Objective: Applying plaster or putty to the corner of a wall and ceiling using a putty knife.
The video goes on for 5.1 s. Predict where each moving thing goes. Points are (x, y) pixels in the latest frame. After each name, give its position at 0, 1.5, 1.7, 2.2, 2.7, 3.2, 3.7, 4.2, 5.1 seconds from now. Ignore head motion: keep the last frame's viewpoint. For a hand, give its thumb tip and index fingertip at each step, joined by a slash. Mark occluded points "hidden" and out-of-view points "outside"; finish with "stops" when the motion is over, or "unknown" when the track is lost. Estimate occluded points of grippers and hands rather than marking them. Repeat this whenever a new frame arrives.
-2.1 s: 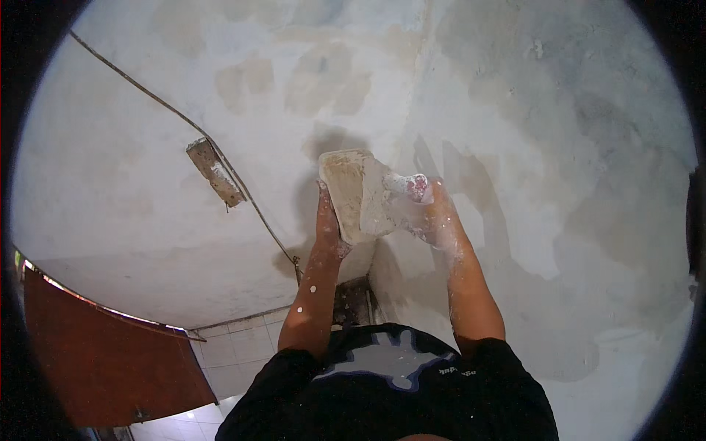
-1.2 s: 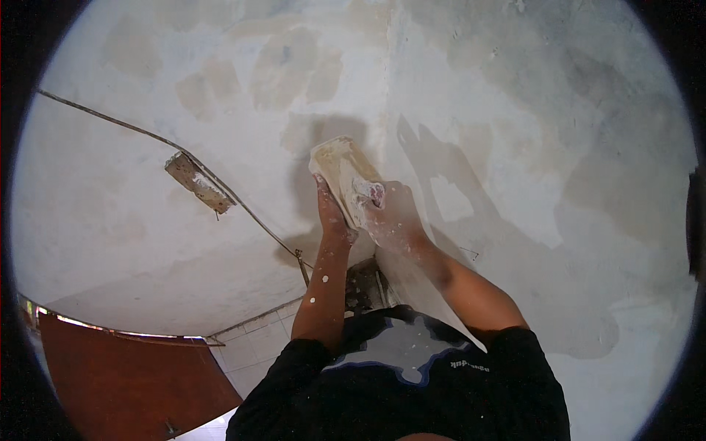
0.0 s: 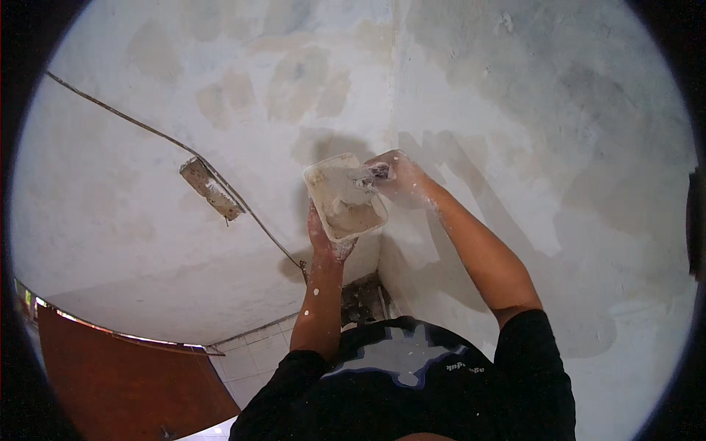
white plastic tub of putty: (344, 198) (361, 206) (369, 207) (357, 198) (368, 196) (371, 201) (370, 194) (376, 195) (376, 184)
wide putty knife: (357, 183) (373, 191) (383, 181) (375, 179) (376, 190) (391, 167) (388, 184) (392, 180) (414, 146)
left hand: (315, 196)/(335, 180) (335, 194)/(359, 183) (340, 194)/(364, 184) (331, 188)/(355, 176) (344, 183)/(368, 174) (343, 188)/(365, 177) (343, 182)/(366, 170) (346, 183)/(368, 174) (336, 173)/(361, 157)
right hand: (374, 186)/(364, 171) (384, 192)/(382, 193) (389, 183)/(398, 179) (382, 185)/(387, 176) (383, 190)/(386, 186) (400, 172)/(411, 169) (395, 174)/(395, 174) (392, 188)/(401, 183) (428, 149)/(422, 143)

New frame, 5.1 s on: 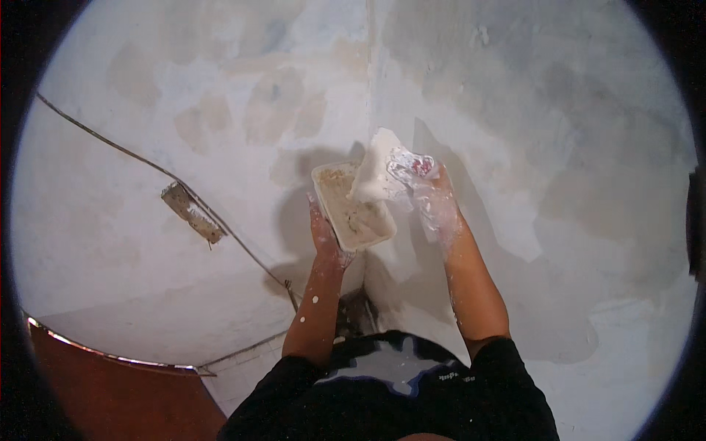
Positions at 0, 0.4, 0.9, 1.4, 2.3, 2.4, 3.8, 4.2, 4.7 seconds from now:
white plastic tub of putty: (353, 206) (366, 181) (362, 127) (342, 156) (333, 165) (334, 166) (328, 167) (328, 159) (340, 162)
wide putty knife: (388, 168) (394, 152) (352, 48) (409, 40) outside outside outside (454, 55) (464, 24)
left hand: (313, 197)/(337, 181) (327, 166)/(360, 152) (316, 115)/(354, 101) (304, 151)/(336, 131) (290, 164)/(319, 142) (291, 165)/(319, 143) (292, 163)/(321, 140) (285, 163)/(311, 143) (303, 157)/(334, 142)
right hand: (402, 170)/(396, 164) (403, 165)/(410, 148) (381, 56)/(371, 39) (385, 70)/(385, 68) outside outside outside (398, 66)/(396, 62) (450, 57)/(445, 50)

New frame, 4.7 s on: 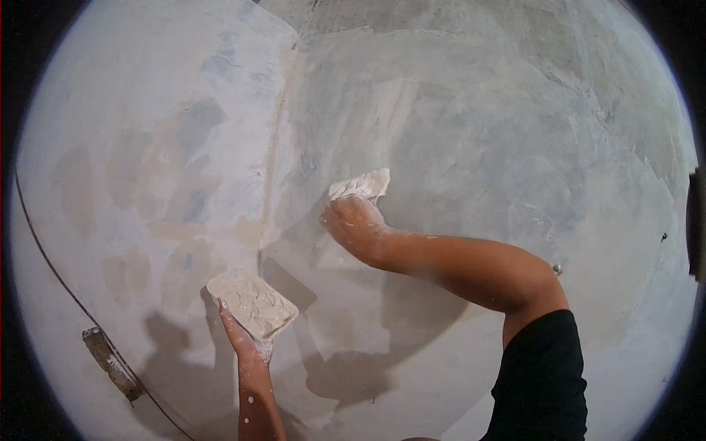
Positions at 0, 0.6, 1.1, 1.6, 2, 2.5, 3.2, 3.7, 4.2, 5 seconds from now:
white plastic tub of putty: (253, 303) (266, 299) (263, 293) (287, 292) (298, 291) (296, 286) (294, 286) (297, 285) (296, 284) (320, 300)
wide putty knife: (361, 186) (396, 172) (476, 137) (464, 166) (452, 195) (518, 66) (555, 55) (396, 114) (405, 203) (535, 189)
left hand: (221, 300)/(240, 284) (231, 295)/(249, 279) (228, 286)/(246, 268) (241, 289)/(263, 270) (257, 283)/(285, 266) (257, 277)/(287, 260) (253, 279)/(282, 259) (255, 274)/(284, 256) (250, 274)/(283, 253) (262, 285)/(303, 259)
right hand: (348, 213)/(344, 207) (350, 188)/(345, 180) (417, 131)/(415, 121) (382, 221)/(378, 213) (393, 209)/(391, 201) (520, 88)/(521, 82) (558, 76)/(560, 68) (405, 137)/(402, 132) (350, 208)/(349, 205) (483, 203)/(471, 190)

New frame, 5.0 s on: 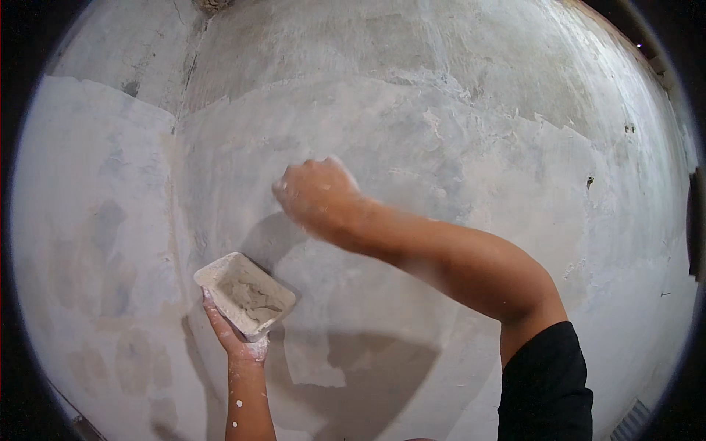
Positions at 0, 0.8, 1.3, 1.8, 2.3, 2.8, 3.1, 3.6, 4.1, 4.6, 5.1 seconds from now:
white plastic tub of putty: (245, 294) (259, 277) (250, 270) (251, 276) (260, 291) (245, 298) (245, 294) (247, 294) (244, 292) (248, 311) (293, 323)
wide putty knife: (338, 164) (383, 95) (396, 33) (334, 180) (327, 226) (346, 274) (343, 280) (325, 287) (319, 299) (340, 282) (328, 257)
left hand: (205, 294)/(226, 273) (205, 278)/(233, 255) (201, 270)/(229, 244) (205, 276)/(230, 252) (212, 290)/(238, 269) (207, 290)/(231, 284) (205, 291)/(225, 284) (217, 283)/(230, 283) (208, 287)/(226, 283) (227, 328)/(234, 313) (268, 329)/(278, 319)
right hand: (301, 190)/(296, 186) (371, 124)/(364, 107) (414, 42)/(402, 34) (353, 183)/(339, 170) (341, 247)/(338, 232) (359, 289)/(360, 277) (359, 300)/(359, 285) (333, 318)/(339, 293) (323, 308)/(320, 304) (360, 290)/(357, 287) (356, 269)/(349, 263)

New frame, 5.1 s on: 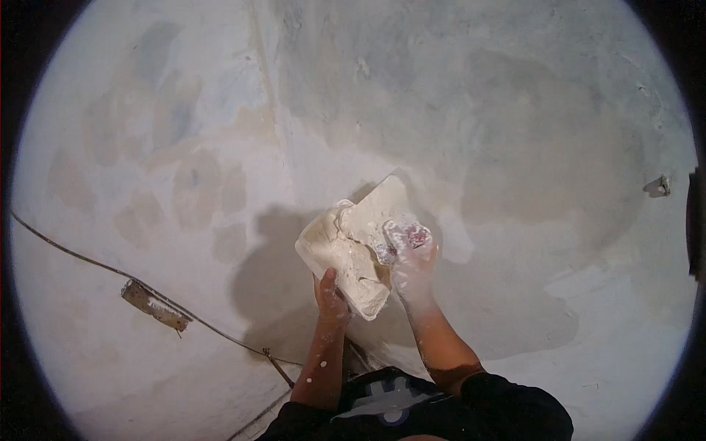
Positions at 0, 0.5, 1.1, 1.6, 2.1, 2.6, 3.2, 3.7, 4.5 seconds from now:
white plastic tub of putty: (343, 259) (340, 293) (341, 316) (280, 265) (258, 296) (252, 284) (274, 261) (269, 233) (218, 242)
wide putty knife: (383, 218) (510, 301) hidden hidden hidden hidden outside hidden hidden
left hand: (322, 268)/(332, 248) (271, 294)/(337, 242) (253, 302)/(350, 242) (209, 280)/(253, 202) (240, 343)/(227, 218) (187, 288)/(229, 210) (190, 263)/(256, 186) (197, 239)/(255, 174) (166, 256)/(210, 194)
right hand: (404, 237)/(400, 228) (492, 344)/(514, 327) unknown

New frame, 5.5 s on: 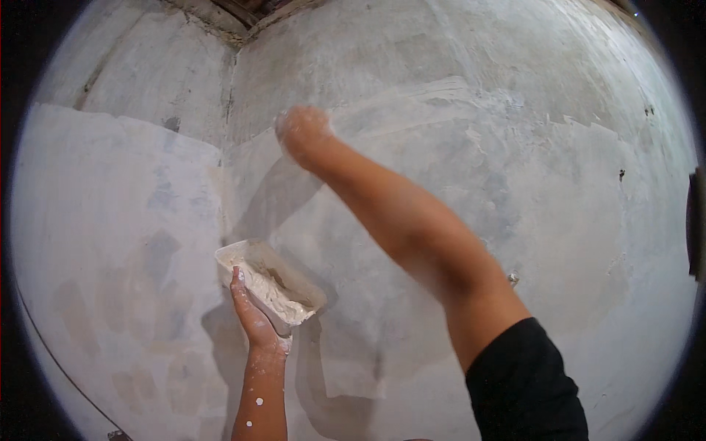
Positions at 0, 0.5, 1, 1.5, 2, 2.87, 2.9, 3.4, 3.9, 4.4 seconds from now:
white plastic tub of putty: (270, 282) (285, 273) (272, 281) (265, 281) (260, 288) (263, 290) (264, 290) (271, 287) (267, 286) (265, 288)
wide putty knife: (281, 123) (449, 93) (317, 138) (318, 152) (383, 157) (367, 201) (365, 213) (398, 84) (387, 188) (419, 100)
left hand: (238, 273)/(257, 259) (243, 269)/(271, 250) (234, 275)/(256, 259) (229, 275)/(242, 262) (230, 283)/(242, 276) (231, 282)/(245, 273) (228, 283)/(242, 274) (233, 280)/(249, 268) (227, 283)/(247, 266) (225, 286)/(243, 271)
right hand: (294, 129)/(294, 130) (448, 80)/(450, 79) (326, 145)/(327, 144) (327, 160)/(327, 158) (347, 157)/(344, 152) (360, 215)/(353, 208) (356, 231)/(349, 225) (407, 99)/(405, 96) (343, 193)/(336, 183) (428, 125)/(422, 112)

